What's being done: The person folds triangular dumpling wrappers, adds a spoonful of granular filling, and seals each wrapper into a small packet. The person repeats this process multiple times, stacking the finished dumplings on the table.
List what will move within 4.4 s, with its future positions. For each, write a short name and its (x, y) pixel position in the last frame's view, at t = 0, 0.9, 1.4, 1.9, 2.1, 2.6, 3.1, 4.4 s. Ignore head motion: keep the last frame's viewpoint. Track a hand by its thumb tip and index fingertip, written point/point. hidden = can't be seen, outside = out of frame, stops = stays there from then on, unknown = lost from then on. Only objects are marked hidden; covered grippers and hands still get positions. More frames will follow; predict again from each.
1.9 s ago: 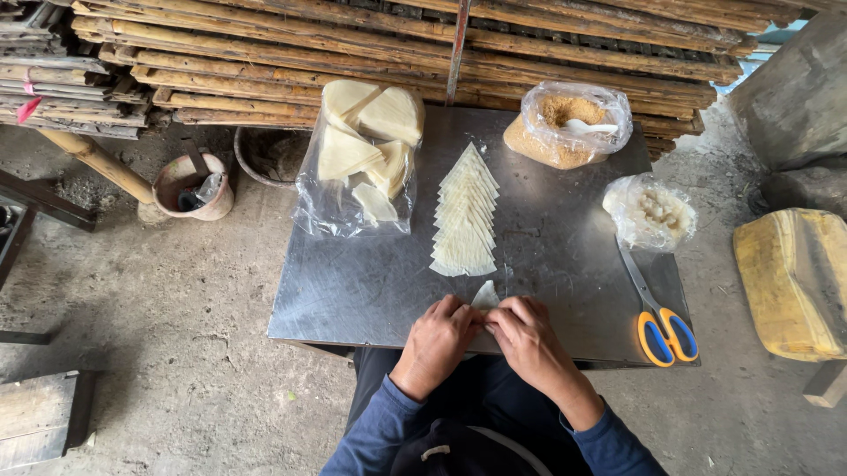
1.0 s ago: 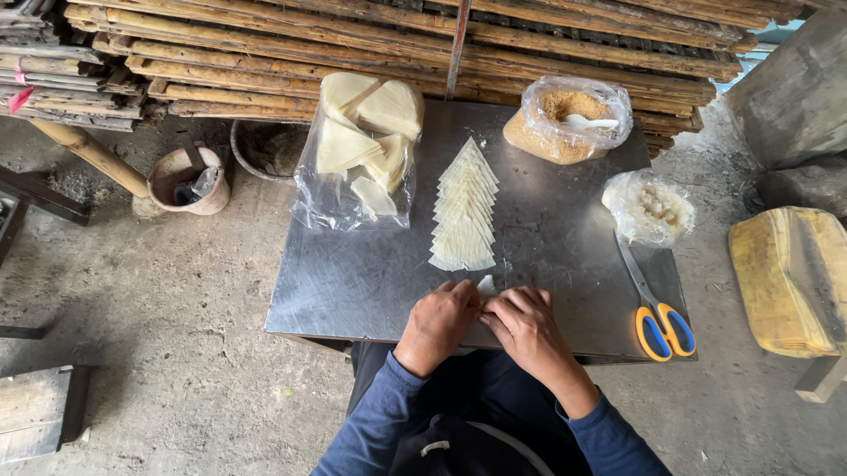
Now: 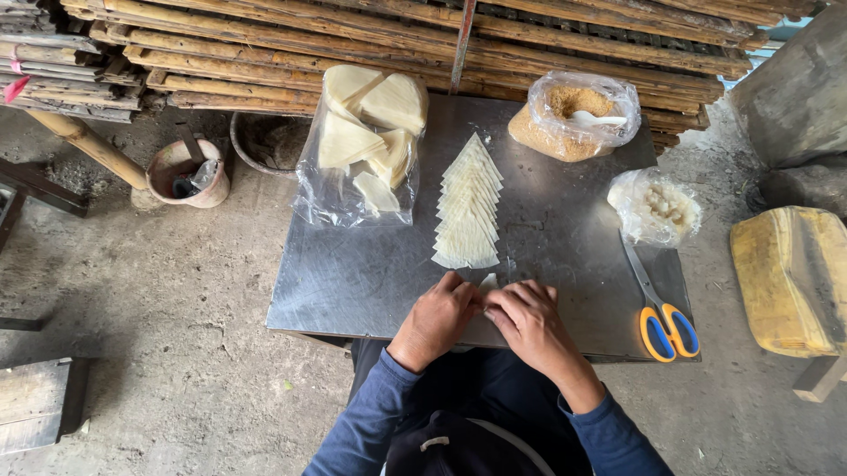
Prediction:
left hand: (479, 307)/(476, 298) (479, 294)/(474, 289) (479, 292)/(478, 288) (479, 285)/(477, 281) (480, 297)/(477, 288) (477, 310)/(483, 300) (453, 286)/(459, 267) (445, 281)/(453, 269)
right hand: (486, 314)/(491, 302) (490, 305)/(491, 296) (492, 306)/(493, 295) (493, 300)/(492, 285) (491, 299)/(491, 288) (494, 330)/(496, 298) (463, 324)/(497, 265) (496, 283)/(497, 273)

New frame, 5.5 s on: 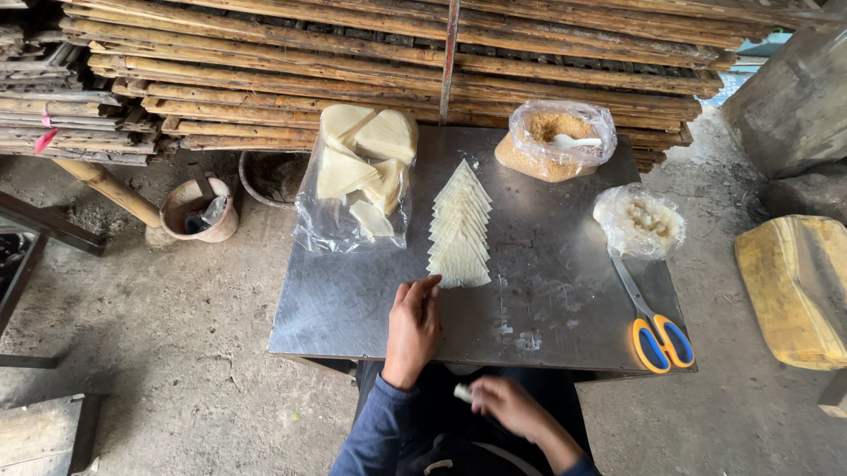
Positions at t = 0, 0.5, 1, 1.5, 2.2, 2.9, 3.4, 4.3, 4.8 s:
triangular dumpling wrapper: hidden (453, 265) (453, 265) (451, 261) (491, 238) (479, 307) (479, 322) (488, 330) (484, 275)
left hand: (433, 292)/(436, 279) (429, 281)/(418, 283) (428, 281)/(420, 283) (420, 276)/(423, 267) (429, 285)/(430, 269) (453, 303)/(451, 296) (454, 331)/(448, 323) (487, 318)/(481, 313) (464, 286)/(460, 279)
right hand: (474, 389)/(466, 396) (475, 439)/(464, 434) (449, 295)/(447, 276) (454, 290)/(451, 284) (512, 238)/(512, 237) (472, 332)/(475, 325) (502, 318)/(505, 308) (494, 344)/(500, 327) (503, 283)/(503, 271)

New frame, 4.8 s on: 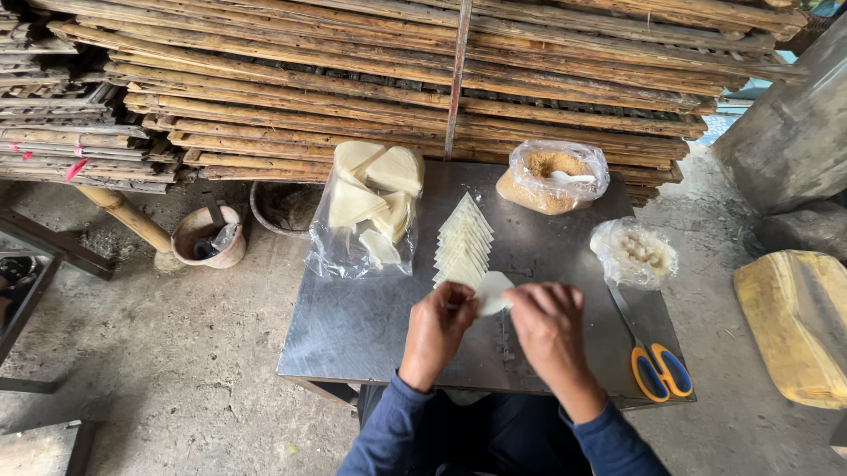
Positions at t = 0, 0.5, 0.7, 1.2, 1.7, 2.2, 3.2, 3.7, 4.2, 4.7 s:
white plastic spoon: (572, 178) (572, 178) (572, 178) (567, 173) (574, 174) (575, 183) (499, 344) (504, 339) (610, 188) (568, 170)
triangular dumpling wrapper: (491, 294) (478, 331) stops
left hand: (472, 304)/(468, 298) (457, 344)/(453, 338) (456, 344)/(452, 338) (459, 341)/(451, 333) (457, 344)/(451, 335) (456, 344)/(450, 337) (458, 342)/(452, 335) (460, 340)/(454, 331) (460, 333)/(454, 329) (454, 333)/(452, 326)
right hand: (509, 302)/(508, 291) (487, 364)/(483, 344) (547, 286)/(558, 261) (580, 171)/(582, 167) (599, 175)/(593, 173) (602, 193)/(600, 190) (527, 360)/(522, 348) (534, 360)/(530, 349) (646, 213)/(634, 200) (574, 214)/(576, 193)

